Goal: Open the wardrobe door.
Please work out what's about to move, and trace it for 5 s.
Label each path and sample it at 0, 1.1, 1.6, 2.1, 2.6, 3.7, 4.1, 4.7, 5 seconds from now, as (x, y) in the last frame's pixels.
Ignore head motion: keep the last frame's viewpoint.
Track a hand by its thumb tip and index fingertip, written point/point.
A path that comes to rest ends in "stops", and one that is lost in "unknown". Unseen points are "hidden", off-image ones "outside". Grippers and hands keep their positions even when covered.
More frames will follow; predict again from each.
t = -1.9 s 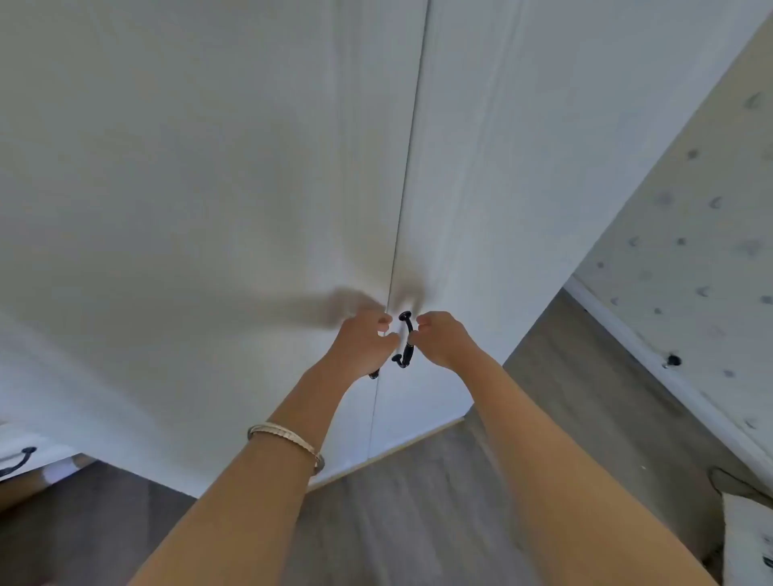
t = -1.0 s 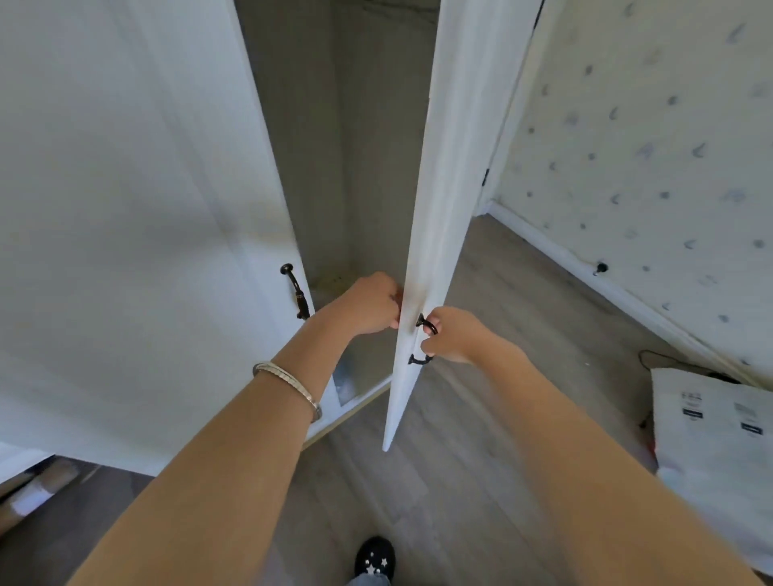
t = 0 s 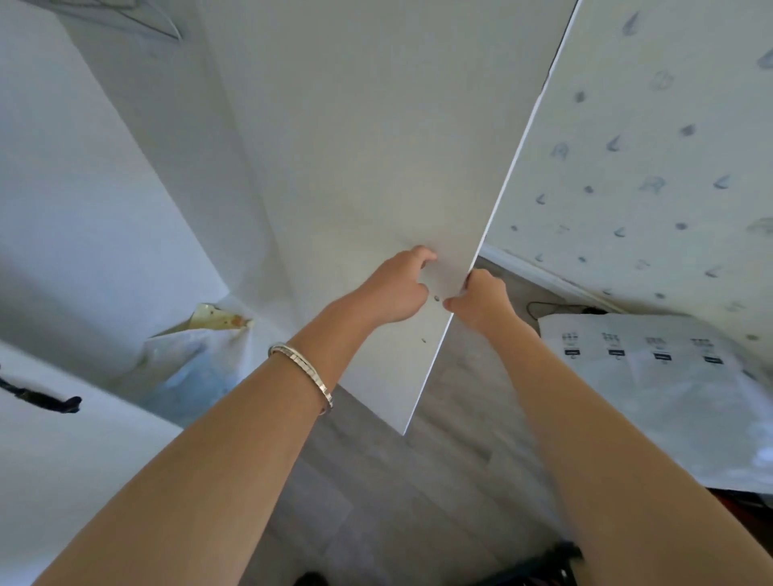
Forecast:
white wardrobe door: (393, 169) (301, 203) stops
white wardrobe door: (60, 459) (60, 459) outside outside outside hidden hidden hidden hidden
left hand: (416, 284)/(433, 251) (49, 338)/(80, 330) (13, 399)/(30, 381) (30, 446)/(37, 443) outside unknown
right hand: (455, 298)/(451, 294) (115, 281)/(122, 286) outside outside outside unknown

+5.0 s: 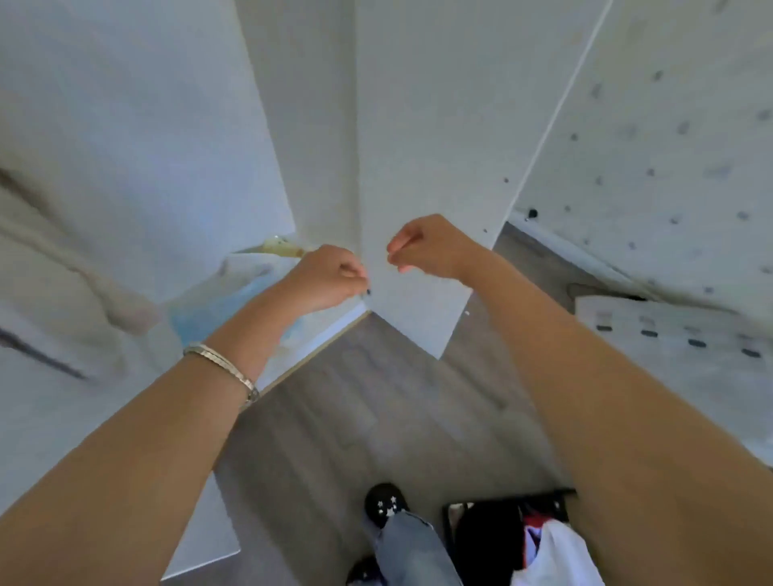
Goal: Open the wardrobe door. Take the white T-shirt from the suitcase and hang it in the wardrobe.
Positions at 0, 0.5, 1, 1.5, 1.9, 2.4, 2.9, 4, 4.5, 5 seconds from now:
white T-shirt: (558, 558) (558, 558) (558, 558) outside outside outside (737, 575) (476, 326) (265, 166) (156, 133)
left hand: (366, 283)/(371, 284) (655, 506)/(650, 501) (601, 551)/(601, 550) (529, 581)/(528, 579) outside/(507, 584) (562, 576)/(560, 570) (711, 509)/(717, 501) (420, 158)/(404, 146) outside (50, 16)/(27, 21)
right hand: (392, 258)/(387, 254) (705, 517)/(704, 515) outside/(648, 582) (576, 559)/(578, 543) (565, 550)/(569, 537) (638, 568)/outside outside (595, 83)/(604, 127) outside outside

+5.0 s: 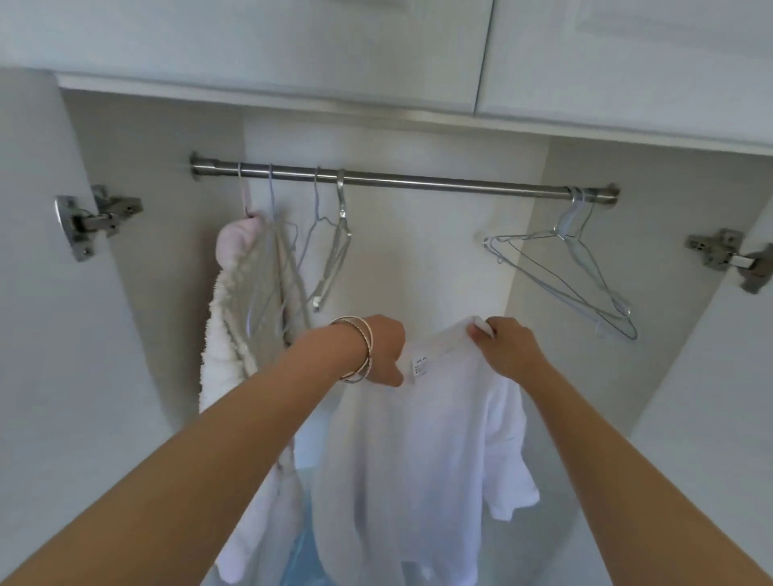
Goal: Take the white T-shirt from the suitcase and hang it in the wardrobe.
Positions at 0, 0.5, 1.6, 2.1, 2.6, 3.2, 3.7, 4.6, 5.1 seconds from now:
white T-shirt: (417, 459) (350, 405) (307, 384) (337, 395) (380, 418) (370, 412) (351, 420) (336, 419) (304, 411)
silver metal hanger: (336, 248) (336, 248) (339, 252) (417, 271) (491, 313) (467, 297) (473, 278) (411, 307) (384, 288)
left hand: (403, 373)/(385, 364) (370, 304)/(346, 310) (333, 319)/(306, 315) (367, 323)/(355, 321) (396, 325)/(399, 328) (411, 323)/(412, 324) (385, 322)/(389, 321) (389, 287)/(390, 294) (390, 257)/(375, 267)
right hand: (470, 321)/(484, 346) (378, 313)/(389, 320) (334, 227)/(334, 226) (411, 249)/(411, 254) (487, 281)/(486, 293) (448, 272)/(463, 287) (461, 256)/(469, 267) (402, 276)/(400, 286) (408, 260)/(406, 255)

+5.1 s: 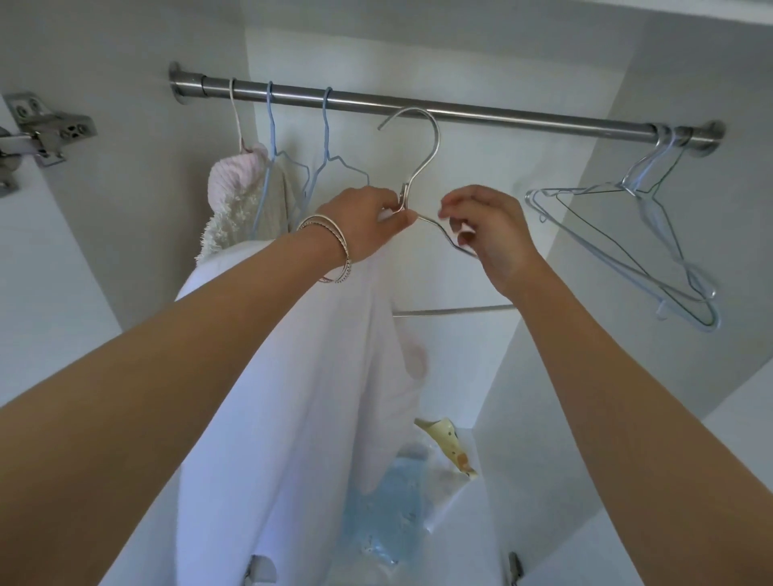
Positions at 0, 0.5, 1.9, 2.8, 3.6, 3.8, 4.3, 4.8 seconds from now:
white T-shirt: (296, 399) (332, 378) (347, 362) (469, 376) (505, 376) (510, 366) (501, 307) (505, 329)
silver metal hanger: (405, 248) (395, 229) (365, 246) (529, 240) (548, 226) (541, 210) (523, 176) (513, 195)
left hand: (415, 208)/(394, 220) (401, 176)/(366, 207) (372, 206)/(355, 228) (437, 245)/(404, 249) (497, 230)/(479, 208) (510, 231)/(497, 199) (533, 217)/(528, 203) (526, 248)/(525, 252)
right hand: (439, 213)/(437, 205) (445, 364)/(440, 359) (528, 274)/(528, 274) (569, 249)/(596, 270) (609, 257)/(635, 279) (583, 234)/(590, 237) (539, 212)/(546, 207) (529, 236)/(527, 240)

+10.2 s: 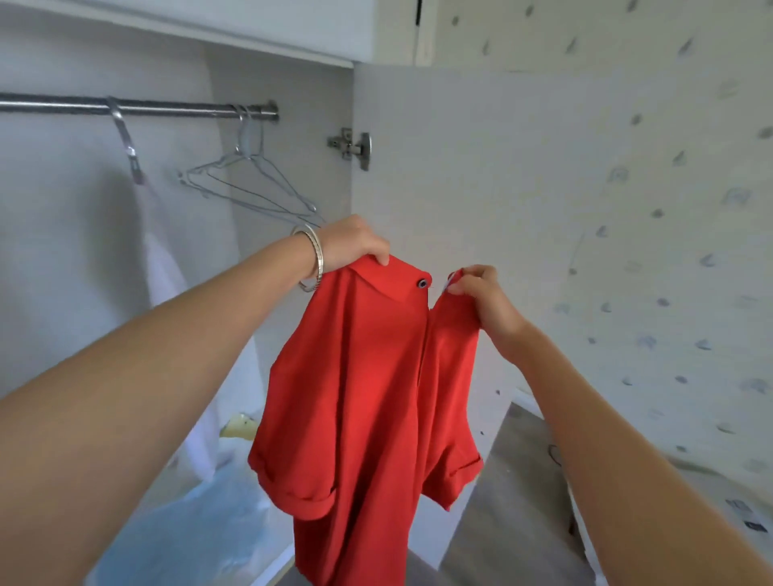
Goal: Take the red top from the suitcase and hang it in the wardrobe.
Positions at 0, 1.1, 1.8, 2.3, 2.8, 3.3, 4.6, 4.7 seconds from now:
red collared top: (362, 417) (30, 368) outside outside outside outside outside outside
light blue hanger: hidden outside outside outside (13, 222) (41, 229) outside outside
left hand: (402, 265)/(367, 258) outside outside outside outside outside outside outside
right hand: (439, 293)/(455, 279) (57, 262)/(16, 264) outside outside outside outside outside (48, 202)/(38, 234)

